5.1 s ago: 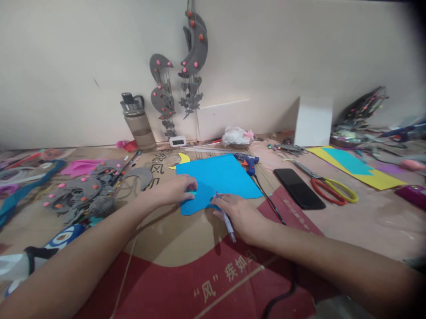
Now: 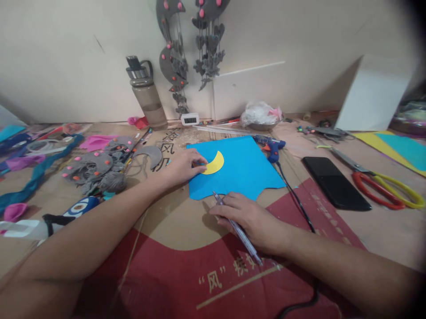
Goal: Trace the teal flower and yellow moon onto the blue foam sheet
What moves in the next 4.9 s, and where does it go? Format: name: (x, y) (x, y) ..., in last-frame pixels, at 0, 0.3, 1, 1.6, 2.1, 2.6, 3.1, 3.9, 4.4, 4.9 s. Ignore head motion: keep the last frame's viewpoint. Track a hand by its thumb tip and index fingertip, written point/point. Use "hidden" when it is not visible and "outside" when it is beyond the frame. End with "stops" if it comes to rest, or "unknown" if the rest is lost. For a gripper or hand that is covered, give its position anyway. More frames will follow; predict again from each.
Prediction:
translucent purple pen: (238, 229) (239, 230) (238, 230) (238, 230) (243, 231) (245, 235) (244, 234) (243, 214) (243, 214) (267, 195)
right hand: (219, 223)/(209, 216) (219, 222)/(209, 217) (220, 223)/(210, 218) (220, 223)/(210, 218) (222, 224)/(213, 219) (221, 227)/(214, 225) (220, 227)/(213, 224) (225, 204)/(219, 195) (225, 204)/(220, 197) (244, 183)/(236, 178)

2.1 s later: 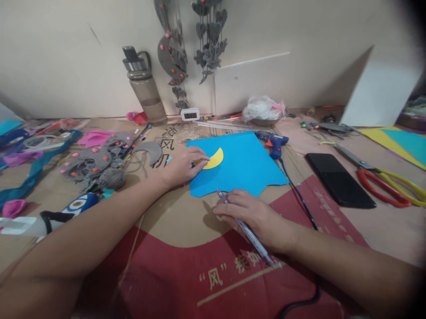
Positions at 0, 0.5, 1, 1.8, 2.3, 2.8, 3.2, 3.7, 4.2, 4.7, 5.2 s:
translucent purple pen: (245, 229) (246, 233) (245, 232) (245, 211) (245, 212) (270, 192) (273, 247) (262, 255) (262, 252) (262, 263) (263, 258)
right hand: (223, 221)/(214, 217) (222, 225)/(215, 223) (221, 225)/(213, 222) (226, 201)/(220, 193) (226, 202)/(221, 194) (246, 181)/(238, 175) (246, 244)/(233, 232) (228, 252)/(226, 239) (227, 254)/(225, 240) (229, 269)/(227, 253) (231, 264)/(227, 248)

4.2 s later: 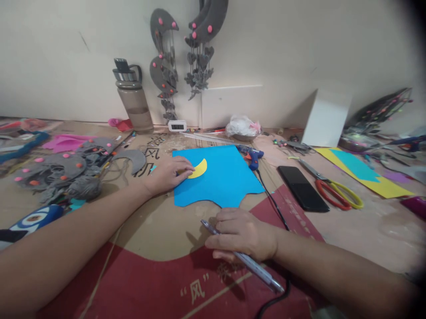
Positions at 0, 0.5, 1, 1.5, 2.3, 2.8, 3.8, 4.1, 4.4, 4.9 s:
teal foam flower: (154, 167) (154, 167) (154, 167) (154, 167) hidden hidden (157, 170) (156, 172) (177, 176) (180, 186)
translucent purple pen: (242, 256) (242, 268) (243, 262) (245, 260) (245, 259) (244, 258) (244, 256) stops
left hand: (192, 172)/(194, 174) (194, 175)/(195, 176) (194, 174)/(194, 177) (194, 172)/(194, 174) (181, 154)/(183, 157) (177, 150)/(179, 154) (155, 173)/(155, 168) (159, 172)/(158, 167) (177, 172)/(175, 171) (183, 183)/(180, 178)
right hand: (210, 261)/(208, 248) (212, 278)/(210, 262) (214, 271)/(210, 257) (214, 267)/(211, 256) (216, 260)/(211, 254) (215, 254)/(211, 251) (214, 250)/(209, 248) stops

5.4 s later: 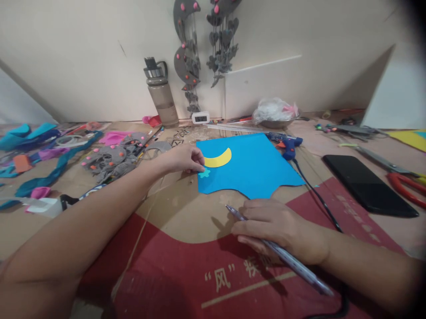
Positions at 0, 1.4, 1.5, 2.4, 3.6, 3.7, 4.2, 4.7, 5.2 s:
teal foam flower: (204, 173) (204, 172) (204, 172) (218, 174) stops
left hand: (204, 171)/(202, 168) (205, 171)/(201, 168) (205, 172)/(202, 168) (217, 172)/(214, 169) (211, 161)/(207, 161) (211, 161)/(207, 160) (210, 160)/(210, 161) (220, 167)/(221, 164) (221, 168)/(222, 164)

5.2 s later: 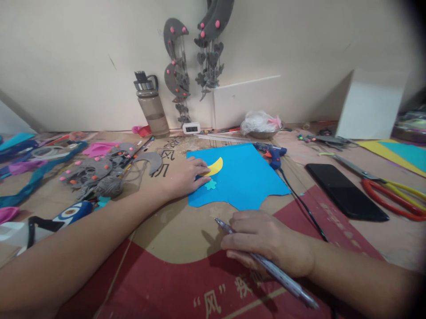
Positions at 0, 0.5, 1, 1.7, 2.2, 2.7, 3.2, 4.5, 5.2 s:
left hand: (211, 179)/(213, 175) (200, 161)/(200, 164) (190, 156)/(191, 163) (201, 172)/(200, 177) (200, 172)/(200, 177) (186, 154)/(189, 162) (201, 172)/(199, 177) (185, 154)/(188, 161) (194, 164)/(193, 172)

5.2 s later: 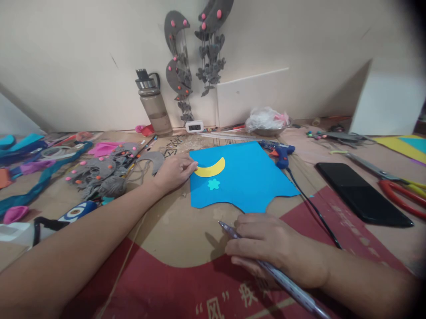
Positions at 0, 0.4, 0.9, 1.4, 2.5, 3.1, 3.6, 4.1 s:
translucent purple pen: (272, 270) (272, 270) (273, 270) (272, 269) (273, 271) (273, 271) (271, 264) (264, 224)
left hand: (197, 163)/(196, 172) (196, 163)/(195, 172) (196, 163)/(195, 172) (190, 155)/(192, 163) (201, 168)/(199, 176) (195, 161)/(196, 169) (186, 150)/(189, 160) (186, 150)/(190, 160)
right hand: (233, 259)/(231, 256) (233, 260)/(230, 256) (232, 258)/(231, 256) (233, 258)/(230, 256) (234, 258)/(231, 256) (233, 257)/(231, 255) (234, 251)/(229, 250) (230, 213)/(223, 204)

